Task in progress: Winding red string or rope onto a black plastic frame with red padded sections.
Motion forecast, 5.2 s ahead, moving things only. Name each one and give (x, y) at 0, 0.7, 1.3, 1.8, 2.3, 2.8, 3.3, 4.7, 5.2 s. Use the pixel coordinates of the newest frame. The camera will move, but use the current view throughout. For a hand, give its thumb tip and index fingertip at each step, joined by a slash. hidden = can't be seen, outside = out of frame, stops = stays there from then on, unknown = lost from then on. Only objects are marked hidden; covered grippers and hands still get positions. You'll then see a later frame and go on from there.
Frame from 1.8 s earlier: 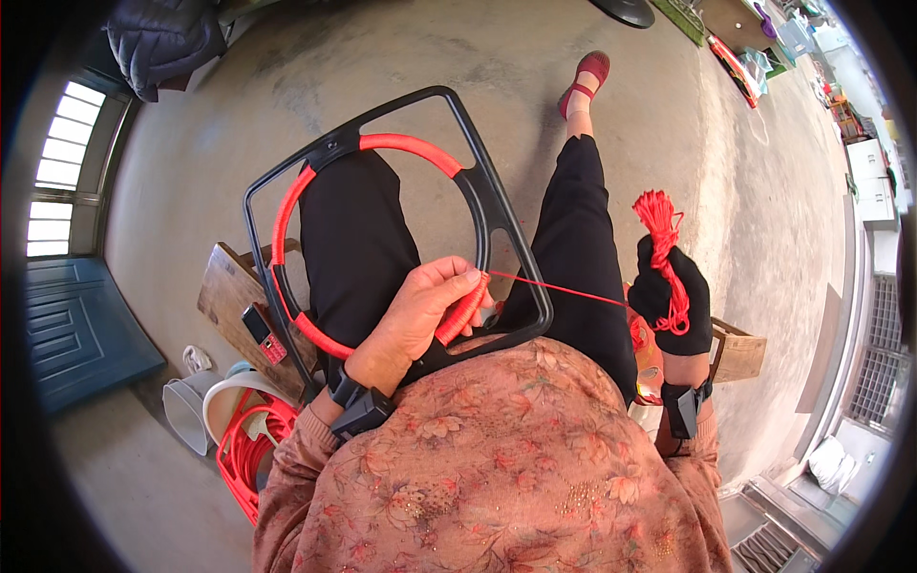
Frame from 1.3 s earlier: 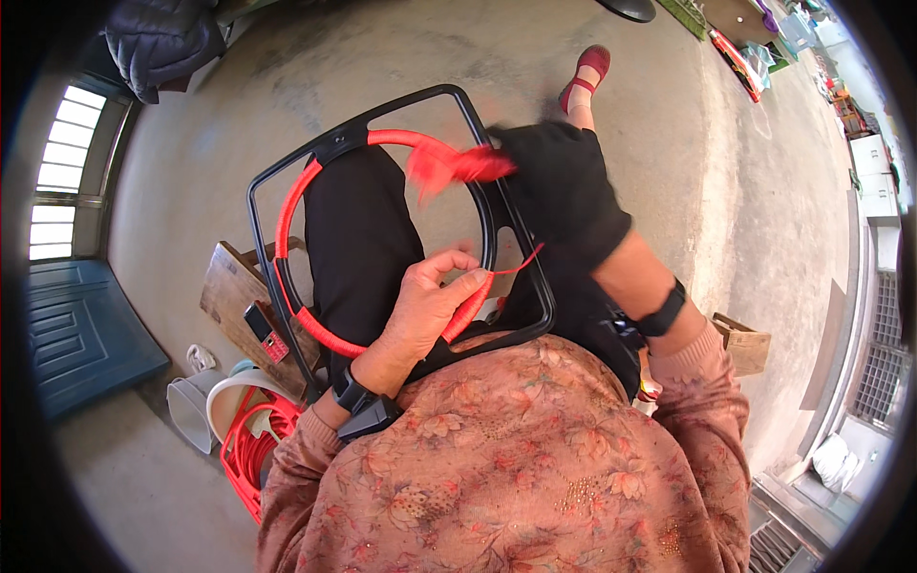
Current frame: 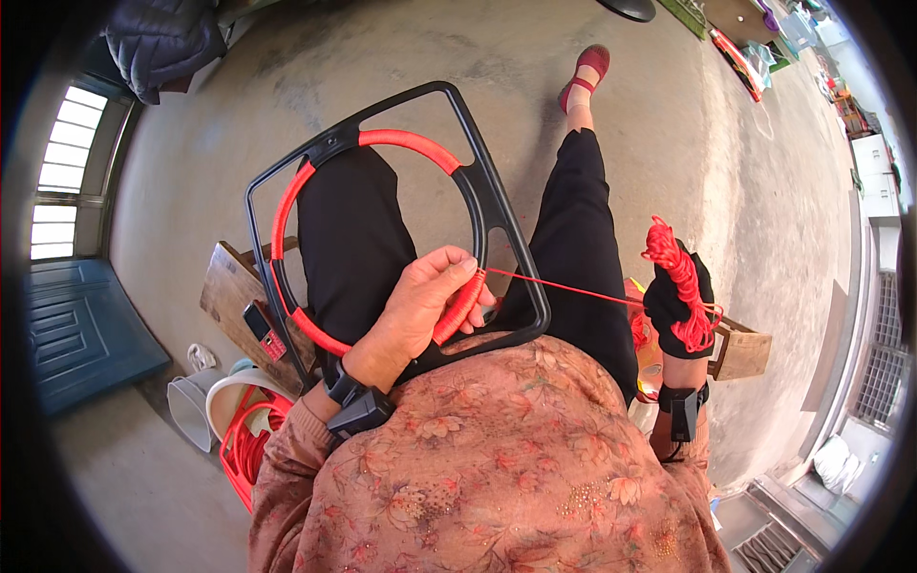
black frame with red-wrapped ring: (380, 244) (373, 245) (377, 241) (378, 242) (375, 243) (374, 239) (400, 224) (455, 220) (447, 212)
bundle of red string: (682, 282) (609, 277) (512, 271) (677, 232) (589, 248) (475, 271) (640, 309) (597, 323) (606, 322)
left hand: (468, 260)/(474, 277) (472, 271)/(471, 274) (471, 260)/(481, 269) (468, 259)/(474, 271) (474, 265)/(473, 269) (467, 262)/(472, 271) (457, 255)/(460, 267) (487, 255)/(489, 267) (484, 250)/(491, 261)
right hand: (680, 253)/(666, 242) (449, 237)/(430, 224) (517, 289)/(513, 248) (684, 214)/(657, 204) (451, 234)/(430, 220) (499, 282)/(489, 250) (658, 279)/(635, 262) (624, 302)/(607, 294) (631, 299)/(613, 294)

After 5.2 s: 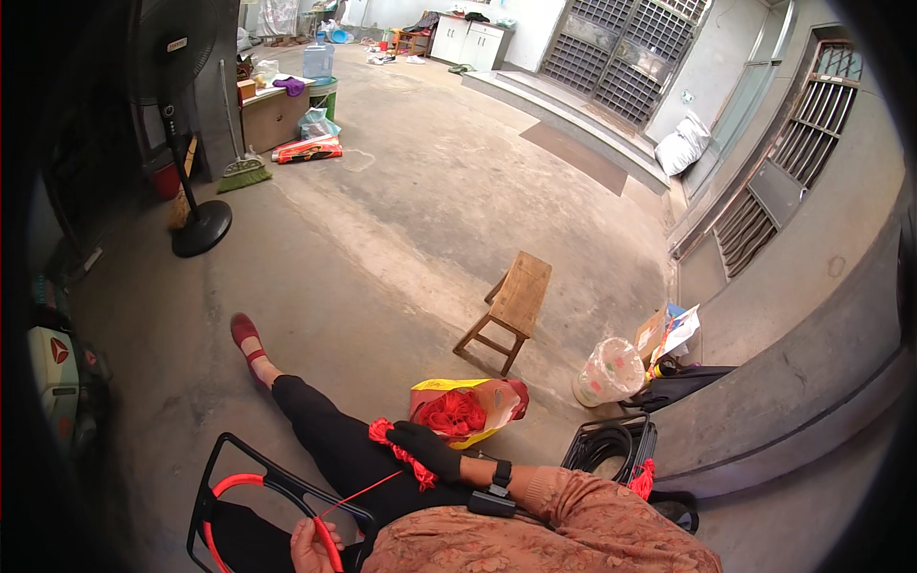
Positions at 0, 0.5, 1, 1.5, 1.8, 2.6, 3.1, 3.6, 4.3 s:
black frame with red-wrapped ring: (272, 530) (269, 534) (279, 567) outside stops
bundle of red string: (404, 454) (407, 435) (268, 531) (347, 554) (336, 572) (294, 418) (304, 548) (339, 552) (351, 434)
left hand: (308, 522)/(319, 521) (307, 521)/(312, 524) (325, 545)/(322, 542) (323, 548)/(323, 542) (309, 549)/(317, 547) (320, 546)/(325, 545) (330, 548)/(331, 549) (323, 548)/(330, 546) (317, 546)/(336, 545)
right hand: (389, 431)/(387, 437) (395, 429)/(388, 423) (279, 518)/(258, 521) (312, 536)/(286, 529) (351, 553)/(328, 547) (298, 426)/(285, 413) (295, 541)/(286, 542) (322, 528)/(290, 525) (344, 421)/(333, 438)

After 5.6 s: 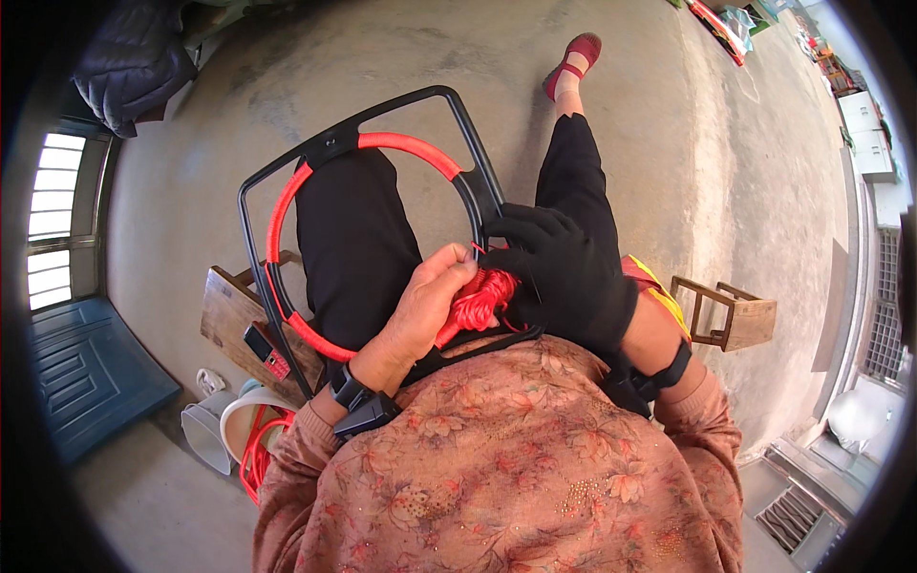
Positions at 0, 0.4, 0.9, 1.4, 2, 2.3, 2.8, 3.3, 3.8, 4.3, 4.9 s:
bundle of red string: (480, 301) (618, 251) (628, 178) (482, 280) (556, 256) (676, 253) (438, 198) (492, 285) (568, 253) (668, 212) (476, 278)
right hand: (519, 286)/(494, 249) (651, 225)/(616, 205) (654, 182)/(640, 163) (453, 236)/(438, 223) (550, 275)/(549, 229) (688, 245)/(657, 229) (483, 197)/(457, 163) (516, 269)/(499, 231) (598, 235)/(574, 222) (688, 198)/(660, 186) (454, 229)/(420, 207)

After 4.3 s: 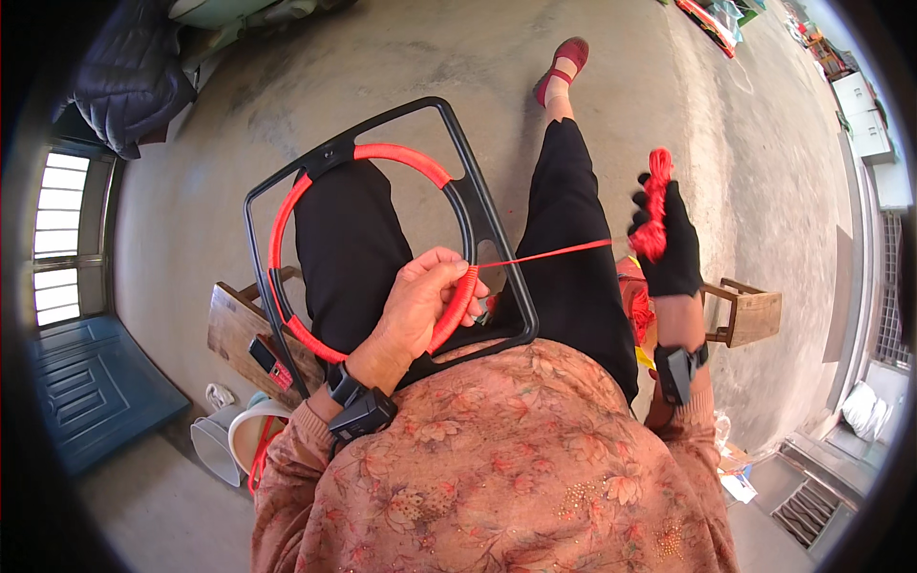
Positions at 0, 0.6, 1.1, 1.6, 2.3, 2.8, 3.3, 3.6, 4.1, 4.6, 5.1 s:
bundle of red string: (655, 205) (466, 281) (472, 279) (664, 234) (433, 246) (472, 297) (622, 241) (660, 241) (423, 216) (479, 296) (551, 241)
right hand: (673, 189)/(646, 180) (442, 234)/(408, 215) (492, 295)/(480, 253) (664, 236)/(654, 212) (436, 237)/(412, 220) (498, 305)/(474, 262) (626, 224)/(601, 204) (676, 216)/(644, 206) (457, 203)/(434, 187) (511, 273)/(484, 230) (563, 255)/(541, 238)

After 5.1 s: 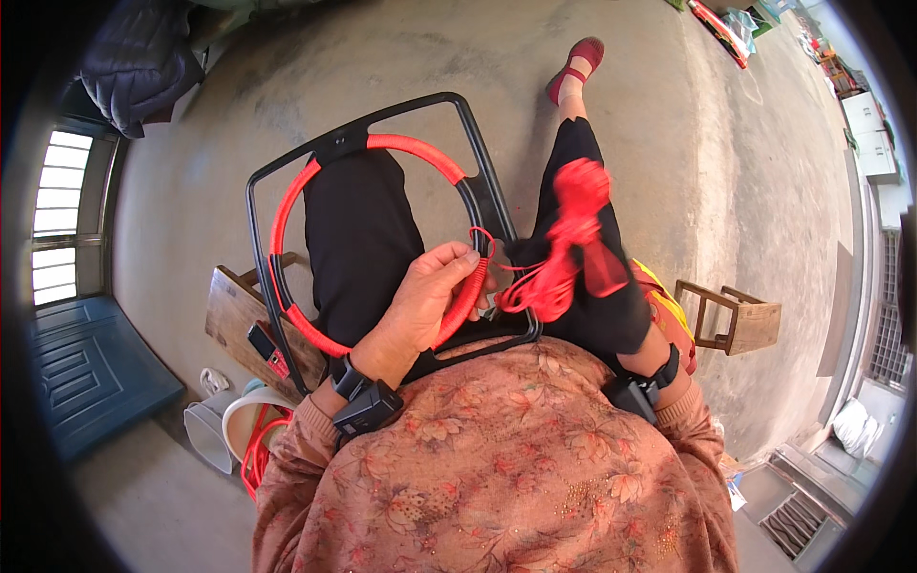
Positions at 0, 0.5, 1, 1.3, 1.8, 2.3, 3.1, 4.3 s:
bundle of red string: (567, 241) (649, 193) (547, 253) (481, 291) (618, 226) (594, 143) (479, 292) (439, 230)
right hand: (579, 255)/(557, 236) (649, 208)/(646, 188) (458, 229)/(425, 219) (520, 259)/(499, 214) (637, 220)/(615, 214) (592, 149)/(588, 134) (511, 294)/(490, 252) (453, 206)/(436, 194)

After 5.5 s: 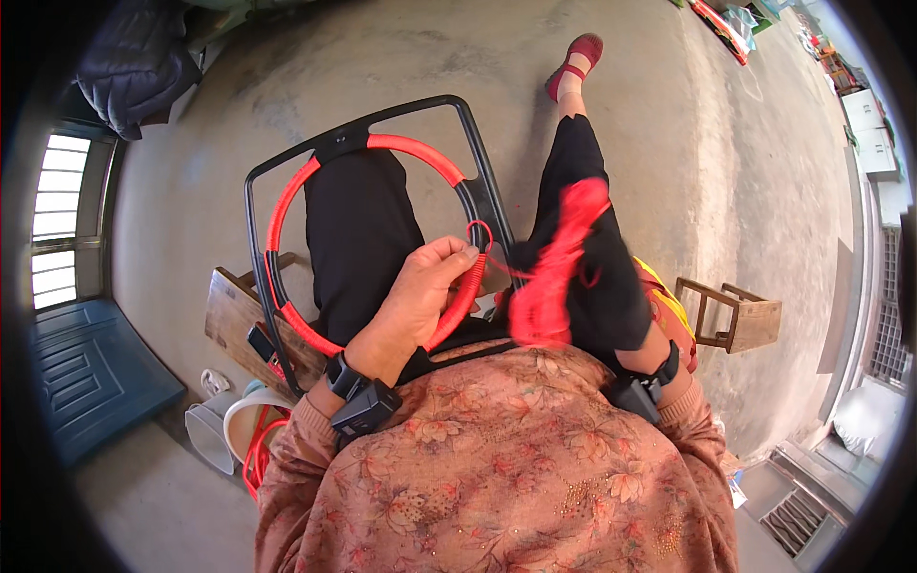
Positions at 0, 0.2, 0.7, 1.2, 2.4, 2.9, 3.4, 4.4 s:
bundle of red string: (559, 265) (652, 238) (676, 275) (632, 316) (464, 239) (497, 276) (592, 263) (700, 268)
right hand: (548, 280)/(550, 247) (672, 235)/(643, 222) (694, 249)/(667, 236) (644, 324)/(642, 298) (459, 217)/(435, 200) (508, 267)/(492, 230) (608, 261)/(615, 226) (708, 237)/(693, 241)

